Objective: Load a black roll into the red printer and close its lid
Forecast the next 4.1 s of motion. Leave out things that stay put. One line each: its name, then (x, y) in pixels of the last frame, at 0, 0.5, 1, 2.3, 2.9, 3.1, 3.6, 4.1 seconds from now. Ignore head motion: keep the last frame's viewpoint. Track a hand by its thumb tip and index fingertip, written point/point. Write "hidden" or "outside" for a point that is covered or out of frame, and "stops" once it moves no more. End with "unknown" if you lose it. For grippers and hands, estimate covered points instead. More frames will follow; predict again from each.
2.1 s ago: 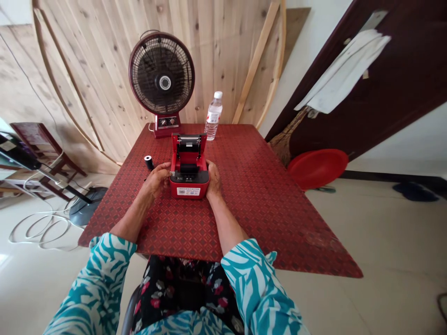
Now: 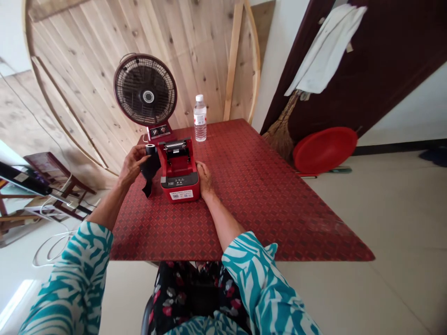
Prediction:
black roll with white core: hidden hidden (145, 174) (176, 172) (178, 175) (179, 175) hidden hidden
black roll with white core: (152, 154) (155, 167) stops
left hand: (154, 157)/(150, 148) (157, 169)/(154, 162) (144, 178)/(142, 168) (179, 173)/(184, 173) (168, 178)/(177, 178) (168, 179)/(176, 179) (168, 180)/(166, 172) (159, 177)/(171, 175)
right hand: (198, 164)/(193, 163) (199, 165)/(194, 163) (199, 166)/(194, 163) (197, 165)/(192, 162) (200, 162)/(195, 161) (200, 147)/(195, 148) (200, 156)/(192, 160) (201, 162)/(192, 165)

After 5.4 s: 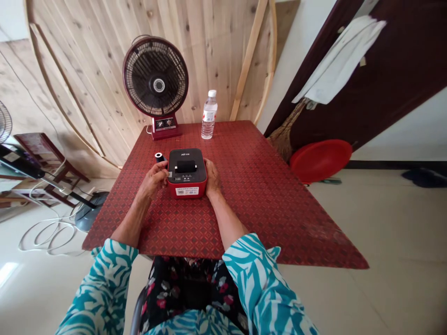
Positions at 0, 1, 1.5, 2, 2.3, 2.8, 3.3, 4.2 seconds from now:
black roll with white core: hidden (186, 168) (188, 164) (187, 163) (185, 164) (188, 162) (153, 149) (155, 173)
left hand: (169, 174)/(168, 164) (168, 164)/(169, 161) (183, 166)/(194, 163) (180, 163)/(194, 154) (186, 159)/(194, 151) (183, 165)/(190, 161) (156, 156)/(151, 147) (161, 160)/(159, 156)

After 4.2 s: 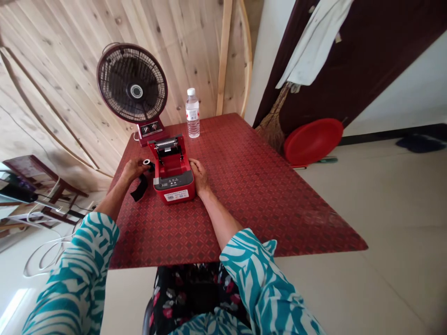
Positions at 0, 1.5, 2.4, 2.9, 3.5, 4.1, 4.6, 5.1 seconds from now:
black roll with white core: (148, 166) (170, 170) (170, 176) hidden hidden hidden (172, 175) (172, 175)
left hand: (150, 167)/(148, 164) (176, 171)/(178, 171) (160, 187)/(168, 180) (152, 180)/(162, 174) (136, 173)/(144, 168) (157, 183)/(154, 173) (156, 183)/(155, 173) (157, 180)/(154, 170)
right hand: (191, 163)/(186, 160) (191, 163)/(185, 160) (188, 136)/(179, 142) (194, 158)/(184, 161) stops

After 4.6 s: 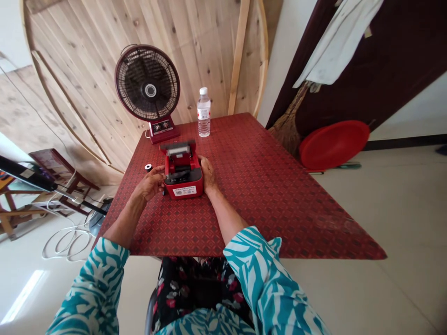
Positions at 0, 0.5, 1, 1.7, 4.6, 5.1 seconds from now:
black roll with white core: (149, 169) (149, 169) (149, 169) (149, 169) (182, 169) (181, 171)
black roll with white core: (182, 172) (182, 172) (183, 163) (184, 160) hidden (156, 164)
left hand: (166, 178)/(165, 169) (168, 175)/(165, 166) (172, 167)/(187, 160) (176, 169)/(185, 159) (183, 164)/(185, 165) (173, 178)/(180, 177)
right hand: (203, 159)/(195, 157) (203, 158)/(195, 156) (202, 156)/(194, 156) (202, 157)/(194, 156) (199, 159)/(194, 156) (202, 148)/(197, 147)

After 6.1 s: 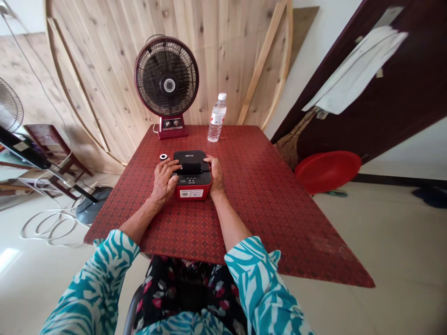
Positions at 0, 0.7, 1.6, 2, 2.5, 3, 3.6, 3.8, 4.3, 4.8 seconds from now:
black roll with white core: hidden hidden hidden hidden (190, 171) (190, 171) (191, 169) (191, 171) (191, 168) (196, 160)
left hand: (176, 175)/(181, 169) (186, 192)/(177, 166) (175, 174)/(172, 168) (176, 175)/(173, 169) (175, 175)/(172, 169) (179, 164)/(178, 164) (187, 172)/(197, 163) (188, 166)/(195, 157) (189, 170)/(194, 168) (190, 166)/(198, 156)

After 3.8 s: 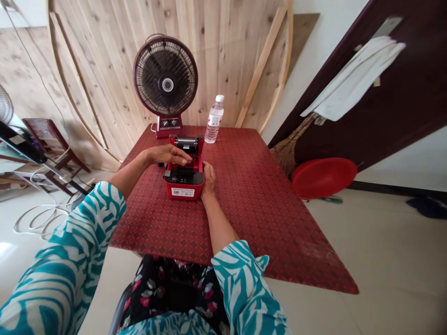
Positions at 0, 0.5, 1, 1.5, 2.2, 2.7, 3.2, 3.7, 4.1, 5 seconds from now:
black roll with white core: (184, 170) (184, 167) (187, 160) (144, 170) (150, 177) stops
black roll with white core: (161, 164) (161, 164) (161, 164) (161, 164) (159, 160) (173, 152) (188, 163) (181, 167) (184, 170) hidden
left hand: (182, 165)/(189, 157) (183, 170)/(188, 168) (183, 165)/(191, 156) (151, 174)/(146, 167) (161, 162)/(159, 160) (172, 159)/(174, 148) (185, 168)/(189, 166) (188, 167)/(190, 168) (168, 145)/(167, 136) (165, 167)/(175, 166)

